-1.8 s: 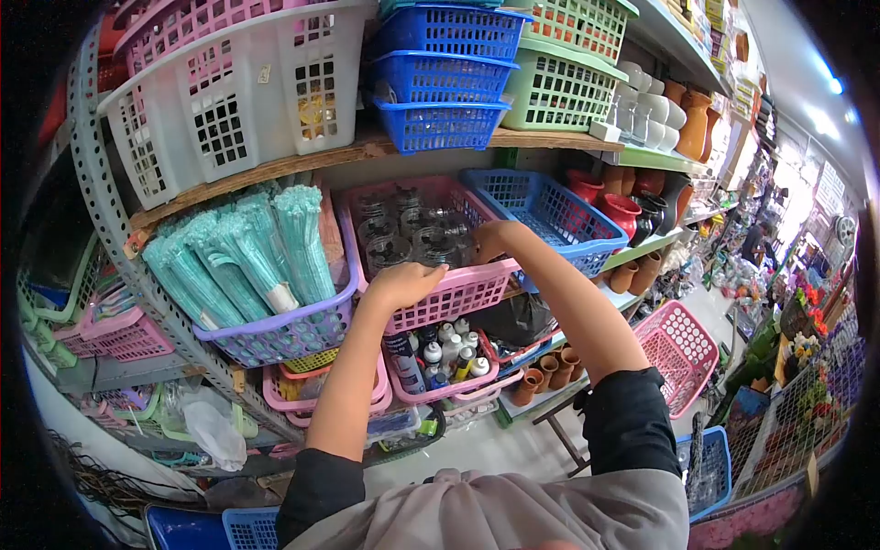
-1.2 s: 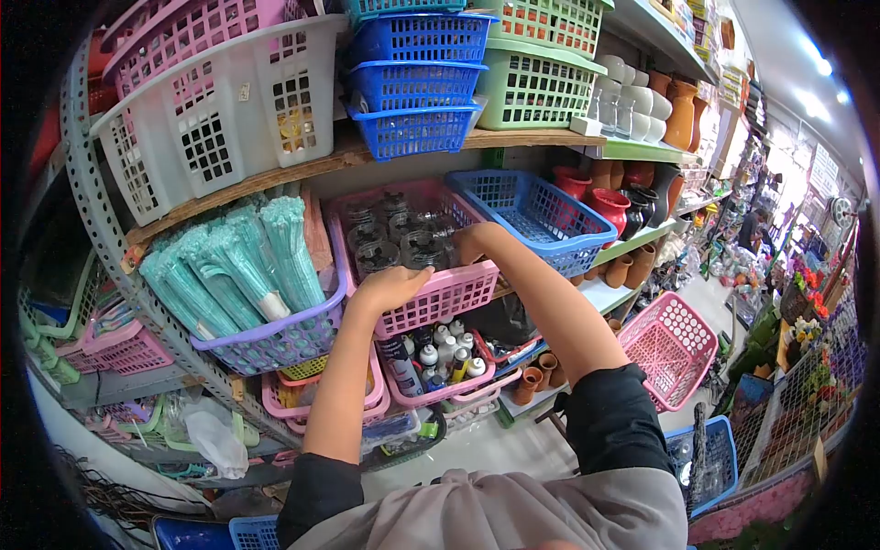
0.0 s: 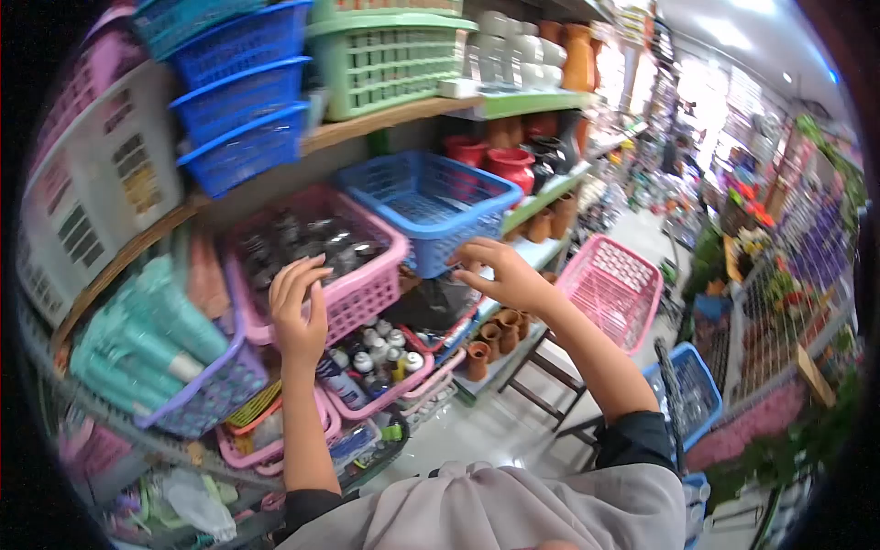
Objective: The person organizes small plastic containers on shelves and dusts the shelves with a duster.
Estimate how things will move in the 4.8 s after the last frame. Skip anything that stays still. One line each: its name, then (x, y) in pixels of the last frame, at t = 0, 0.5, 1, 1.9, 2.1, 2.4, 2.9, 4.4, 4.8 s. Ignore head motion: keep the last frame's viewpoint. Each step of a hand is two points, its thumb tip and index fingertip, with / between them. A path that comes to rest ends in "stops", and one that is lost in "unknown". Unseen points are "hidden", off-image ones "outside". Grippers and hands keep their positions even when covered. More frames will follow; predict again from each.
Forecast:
grey fluffy duster: (671, 395) (671, 395) (669, 391) (705, 439) (705, 446) (710, 421) (701, 399) (695, 397) (694, 398)
clear plastic jar: hidden hidden hidden (671, 409) (674, 408) (699, 378) (699, 362) (696, 320) (695, 324)
left hand: (317, 283)/(326, 274) (636, 347)/(642, 346) (661, 392)/(660, 390) (689, 401)/(681, 398) (688, 401)/(683, 397) (694, 370)/(692, 372) (693, 357)/(691, 358) (687, 323)/(686, 323) (688, 329)/(686, 329)
right hand: (460, 278)/(456, 264) (661, 388)/(659, 386) (671, 445)/(682, 441) (676, 486)/(676, 492) (671, 492)/(673, 495) (687, 463)/(684, 475) (687, 455)/(683, 465) stops

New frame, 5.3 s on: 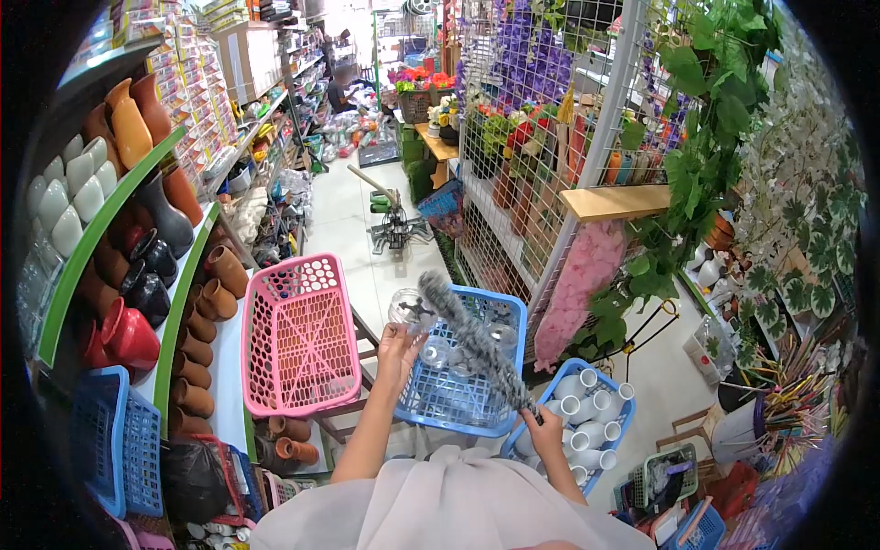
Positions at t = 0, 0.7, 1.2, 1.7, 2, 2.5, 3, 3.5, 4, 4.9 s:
grey fluffy duster: (476, 342) (476, 277) (472, 342) (457, 381) (450, 384) (446, 349) (428, 362) stops
clear plastic jar: (411, 311) (457, 363) (406, 332) (385, 326) (380, 333) (346, 367) (252, 443) outside hidden hidden
left hand: (401, 328)/(403, 321) (435, 354)/(449, 349) (385, 324)/(406, 314) (367, 324)/(381, 309) (359, 329)/(379, 317) (321, 366)/(339, 351) (236, 455)/(240, 425) outside/(137, 539) unknown
right hand: (520, 412)/(529, 414) (464, 379)/(477, 367) (517, 408)/(521, 406) (518, 433)/(530, 427) (512, 433)/(520, 425) (482, 403)/(493, 395) (385, 403)/(387, 391) outside/(144, 525) unknown

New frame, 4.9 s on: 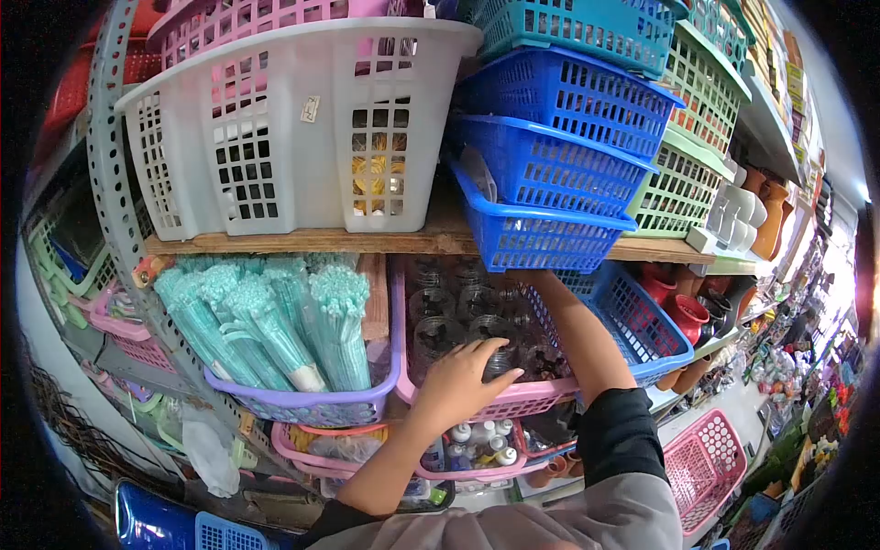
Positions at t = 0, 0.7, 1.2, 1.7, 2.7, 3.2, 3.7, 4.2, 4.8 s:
left hand: (515, 373)/(501, 341) (516, 373)/(501, 342) (538, 368)/(539, 338) (715, 527)/(725, 512) outside outside outside (731, 543)/outside (735, 549)/outside
right hand: (480, 279)/(488, 245) (460, 278)/(470, 253) (613, 336)/(613, 331) (744, 538)/(740, 539) unknown

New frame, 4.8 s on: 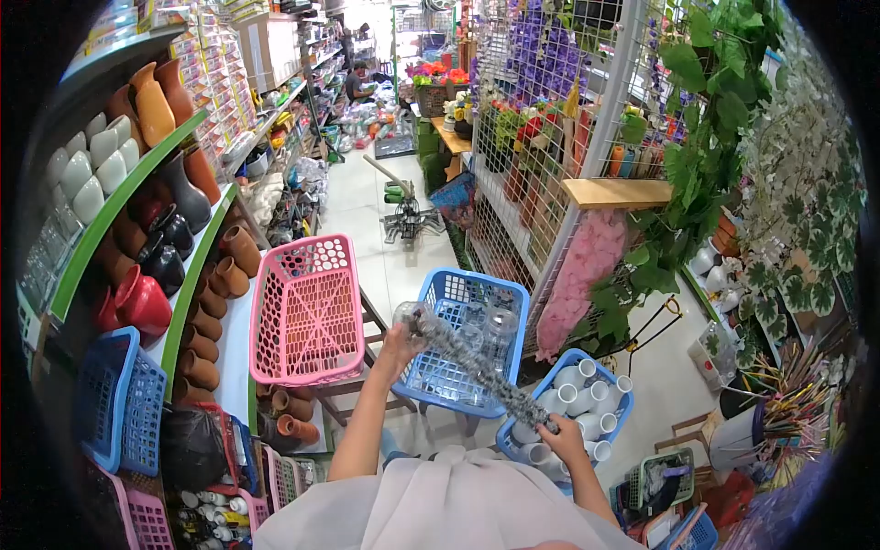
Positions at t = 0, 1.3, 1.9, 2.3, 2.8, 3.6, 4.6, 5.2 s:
grey fluffy duster: (483, 368) (482, 368) (460, 366) (456, 350) (458, 349) (459, 336) outside hidden
clear plastic jar: (411, 322) (400, 330) (405, 335) (418, 339) (414, 337) (367, 370) (112, 483) (89, 474)
left hand: (400, 323)/(423, 313) (396, 340)/(398, 312) (391, 331)/(392, 319) (395, 330)/(426, 322) (387, 333)/(425, 324) (357, 376)/(372, 364) unknown
right hand: (535, 431)/(542, 422) (532, 420)/(537, 418) (516, 420)/(522, 412) (501, 413)/(510, 405) (507, 404)/(517, 398) (487, 380)/(498, 364) (133, 510)/(104, 461) unknown

